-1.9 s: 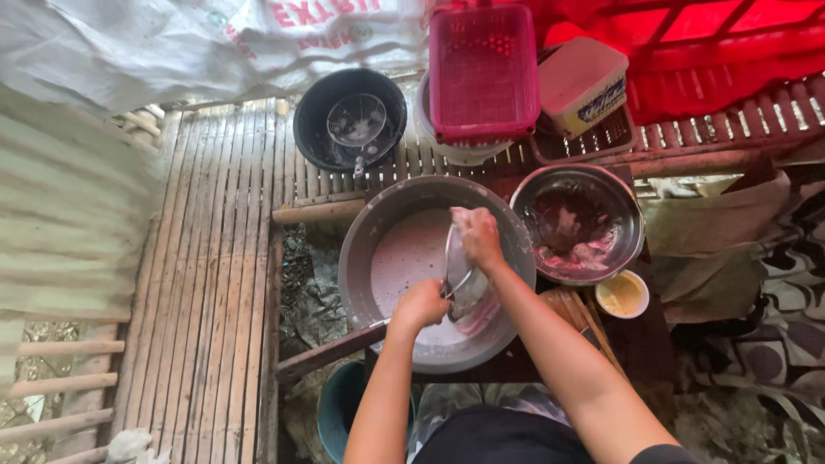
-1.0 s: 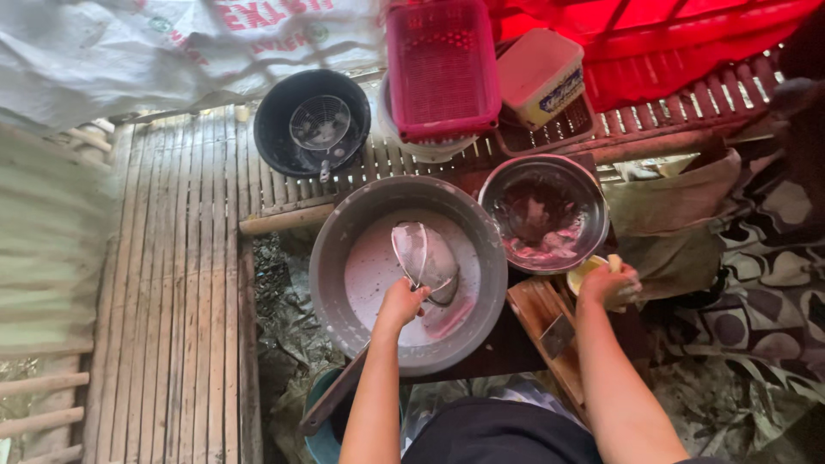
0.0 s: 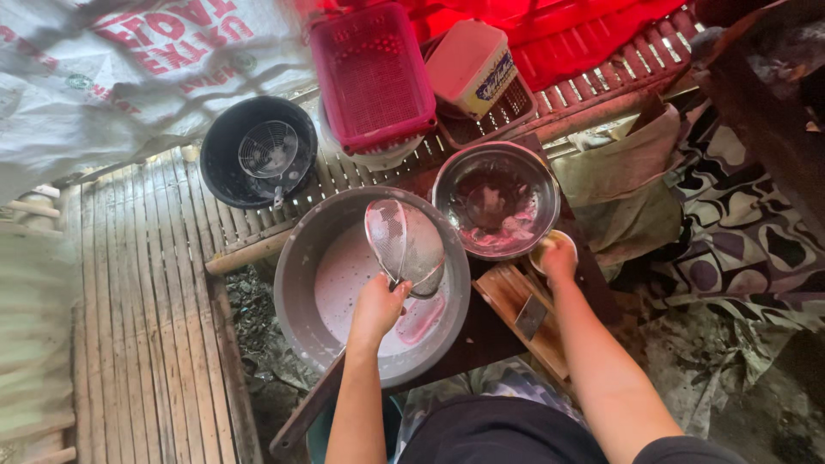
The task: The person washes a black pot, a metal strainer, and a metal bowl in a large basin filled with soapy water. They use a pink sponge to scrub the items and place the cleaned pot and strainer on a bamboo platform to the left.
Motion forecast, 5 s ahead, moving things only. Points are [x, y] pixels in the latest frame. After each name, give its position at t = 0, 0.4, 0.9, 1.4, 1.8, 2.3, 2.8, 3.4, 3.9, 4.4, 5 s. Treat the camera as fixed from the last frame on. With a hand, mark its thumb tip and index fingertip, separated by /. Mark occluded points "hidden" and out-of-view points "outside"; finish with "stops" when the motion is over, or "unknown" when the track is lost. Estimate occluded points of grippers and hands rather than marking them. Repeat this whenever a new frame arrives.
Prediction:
mesh strainer with long wooden handle: [402, 246] [402, 245] [363, 252] [362, 272] [369, 275] [380, 286] [376, 293] [392, 271] [372, 268] [348, 269] [363, 279]
yellow sponge: [548, 245] [552, 238] [387, 236] [416, 241] [419, 263] [358, 255] [354, 262] [393, 214] [392, 233] [379, 264] [424, 250]
left hand: [408, 284]/[401, 287] [408, 286]/[403, 285] [389, 287]/[386, 286] [376, 307]/[369, 308] [386, 306]/[381, 309] [398, 307]/[395, 306] [392, 309]/[389, 308] [397, 318]/[389, 313] [390, 299]/[388, 299] [374, 287]/[371, 289] [372, 310]/[371, 311]
right hand: [550, 241]/[551, 237] [571, 226]/[572, 225] [375, 236]/[380, 218] [410, 248]/[410, 228] [416, 266]/[416, 252] [367, 254]/[364, 232] [352, 269]/[353, 244] [394, 209]/[389, 205] [388, 231]/[394, 230] [383, 269]/[384, 251] [421, 257]/[421, 244]

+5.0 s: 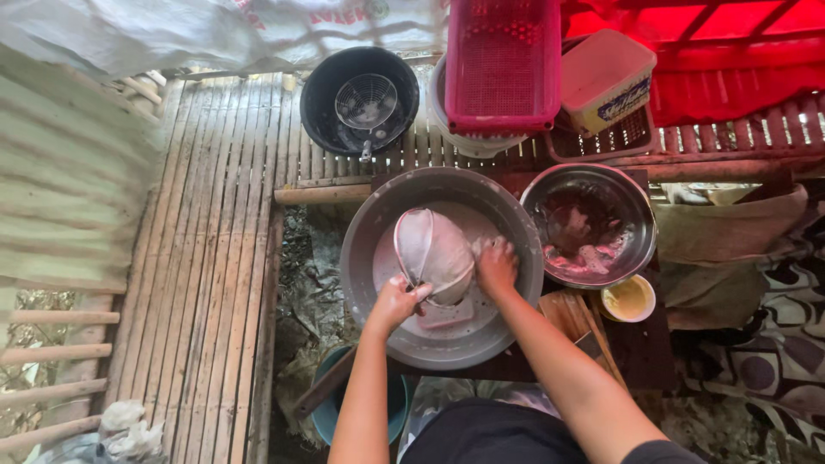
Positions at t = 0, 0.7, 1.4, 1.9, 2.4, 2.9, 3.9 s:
mesh strainer with long wooden handle: [432, 255] [448, 270] [432, 243] [438, 248] [426, 240] [434, 236] [418, 237]
yellow sponge: [487, 249] [455, 213] [454, 260] [490, 244] [484, 253] [461, 270] hidden
left hand: [431, 287]/[428, 287] [435, 301]/[434, 285] [442, 284]/[438, 276] [431, 290]/[428, 279] [428, 298]/[424, 276] [438, 299]/[433, 292] [411, 300]/[407, 286]
right hand: [483, 254]/[487, 242] [453, 222]/[449, 201] [454, 258]/[455, 238] [481, 232]/[473, 230] [473, 251]/[485, 242] [462, 278]/[467, 276] [482, 272]/[484, 260]

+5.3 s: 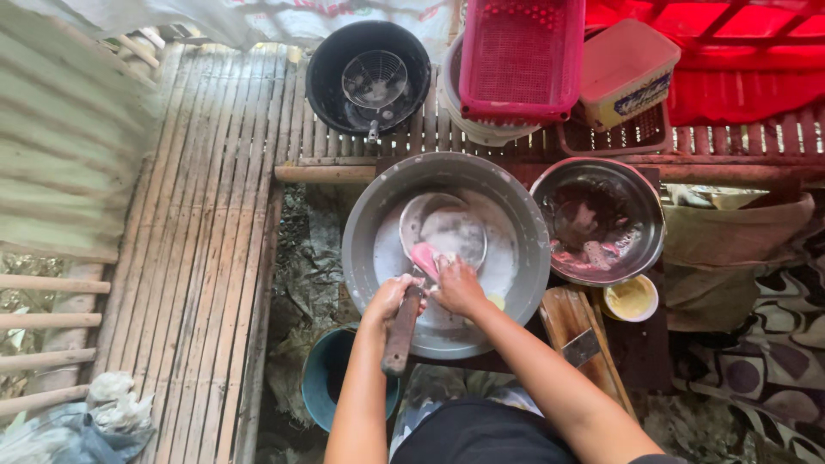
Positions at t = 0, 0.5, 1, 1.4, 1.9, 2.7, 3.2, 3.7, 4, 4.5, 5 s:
mesh strainer with long wooden handle: [443, 235] [425, 265] [429, 261] [429, 280] [433, 269] [415, 259] [426, 261] [418, 255] [427, 260] [422, 262] [431, 262]
pink scrub brush: [427, 259] [442, 267] [441, 225] [437, 229] [445, 216] [432, 246] [460, 251] [445, 245] [453, 234] [433, 241] [450, 231]
left hand: [414, 277]/[424, 283] [430, 275]/[409, 252] [444, 262]/[436, 255] [420, 244]/[420, 238] [419, 256]/[417, 255] [406, 248]/[406, 248] [395, 255]/[397, 255] [399, 251]/[399, 252] [407, 255]/[403, 256] [410, 254]/[409, 256] [412, 255]/[410, 254]
right hand: [432, 291]/[442, 256] [459, 279]/[450, 273] [457, 250]/[452, 219] [431, 253]/[441, 220] [440, 231]/[448, 221] [432, 274]/[436, 255] [458, 267]/[465, 247] [444, 264]/[445, 253] [453, 245]/[456, 228] [435, 259]/[438, 238] [451, 246]/[453, 231]

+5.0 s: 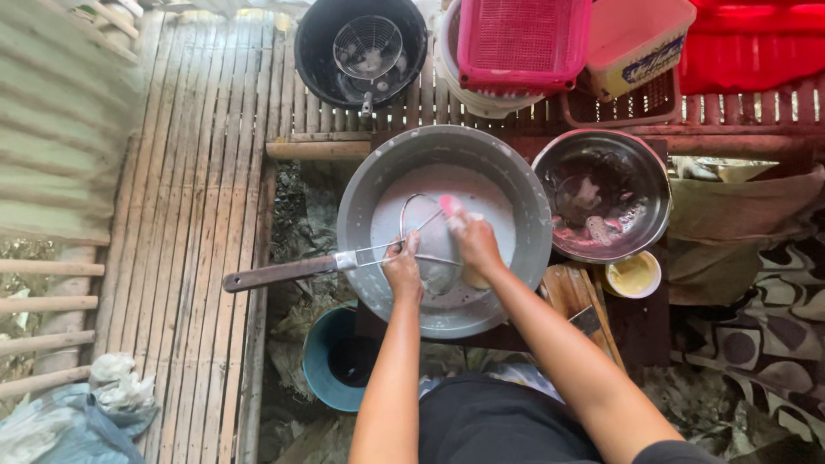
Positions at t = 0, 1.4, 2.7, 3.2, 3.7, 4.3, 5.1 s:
mesh strainer with long wooden handle: [432, 242] [436, 226] [447, 226] [454, 208] [457, 231] [451, 236] [438, 254]
pink scrub brush: [451, 210] [475, 200] [487, 197] [502, 204] [471, 170] [459, 182] [444, 230]
left hand: [413, 235]/[411, 234] [434, 248]/[417, 229] [436, 270]/[419, 248] [468, 250]/[469, 232] [442, 212]/[438, 198] [430, 218]/[429, 210] [412, 212]/[412, 218]
right hand: [453, 226]/[455, 210] [471, 202]/[475, 191] [474, 217]/[502, 185] [488, 217]/[516, 193] [463, 192]/[468, 168] [455, 206]/[460, 191] [443, 252]/[443, 229]

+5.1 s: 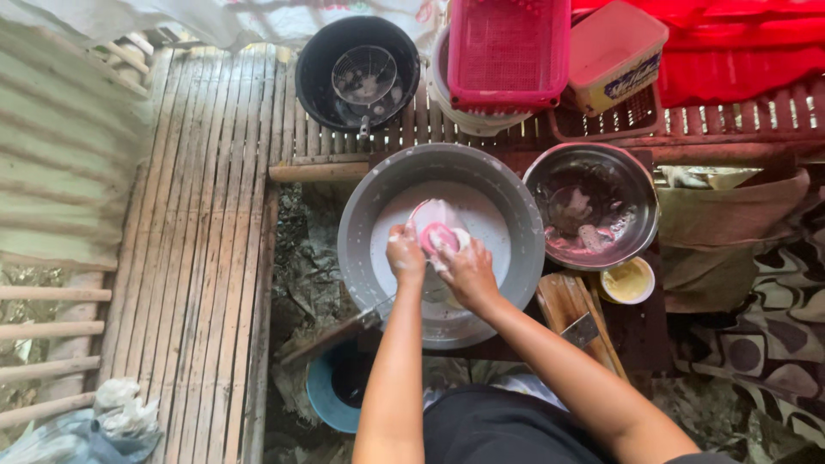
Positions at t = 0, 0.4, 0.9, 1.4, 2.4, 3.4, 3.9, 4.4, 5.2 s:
mesh strainer with long wooden handle: [434, 264] [438, 256] [442, 249] [438, 241] [427, 235] [409, 234] [420, 219] [426, 227] [427, 233]
pink scrub brush: [440, 240] [450, 213] [464, 193] [459, 210] [482, 214] [448, 239] [430, 254] [450, 242] [438, 258]
left hand: [409, 224]/[409, 230] [418, 221]/[413, 233] [410, 224]/[407, 238] [448, 239]/[443, 212] [459, 272]/[467, 247] [399, 270]/[388, 262] [401, 256]/[387, 235] [396, 254]/[388, 226] [397, 242]/[389, 227]
right hand: [439, 261]/[438, 239] [452, 230]/[454, 210] [472, 205]/[473, 188] [461, 224]/[466, 205] [469, 227]/[476, 208] [444, 261]/[446, 246] [436, 277]/[432, 261] [448, 267]/[448, 254] [434, 279]/[435, 266]

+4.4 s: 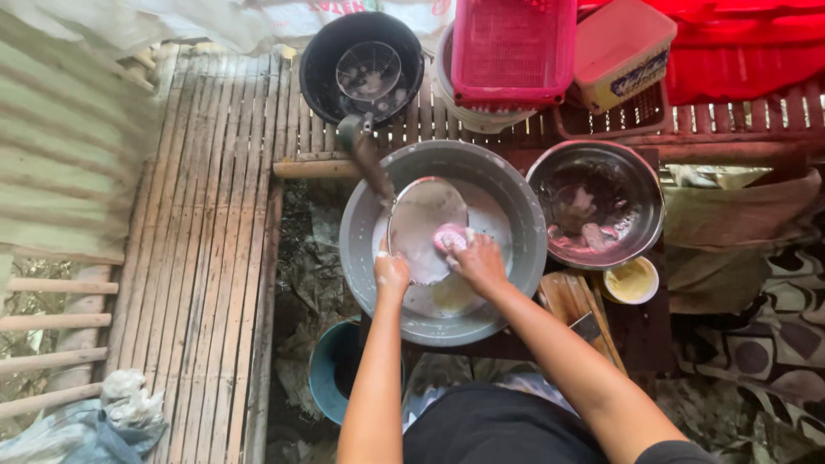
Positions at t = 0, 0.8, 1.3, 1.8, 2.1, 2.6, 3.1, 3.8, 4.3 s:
mesh strainer with long wooden handle: [425, 226] [426, 231] [421, 228] [424, 237] [401, 227] [385, 217] [383, 216] [393, 199] [390, 155]
pink scrub brush: [450, 240] [438, 256] [423, 276] [439, 264] [414, 269] [394, 262] [388, 255] [401, 216] [387, 184]
left hand: [396, 253]/[387, 225] [396, 240]/[389, 225] [398, 232]/[388, 217] [423, 280]/[402, 283] [388, 264]/[377, 265] [353, 247]/[340, 231] [339, 228]/[337, 212] [348, 193]/[348, 199] [457, 220]/[450, 214]
right hand: [449, 265]/[448, 251] [434, 277]/[435, 264] [425, 287]/[422, 271] [446, 279]/[445, 262] [418, 288]/[412, 270] [400, 281]/[396, 260] [397, 272]/[396, 259] [404, 253]/[391, 225] [372, 212]/[378, 183]

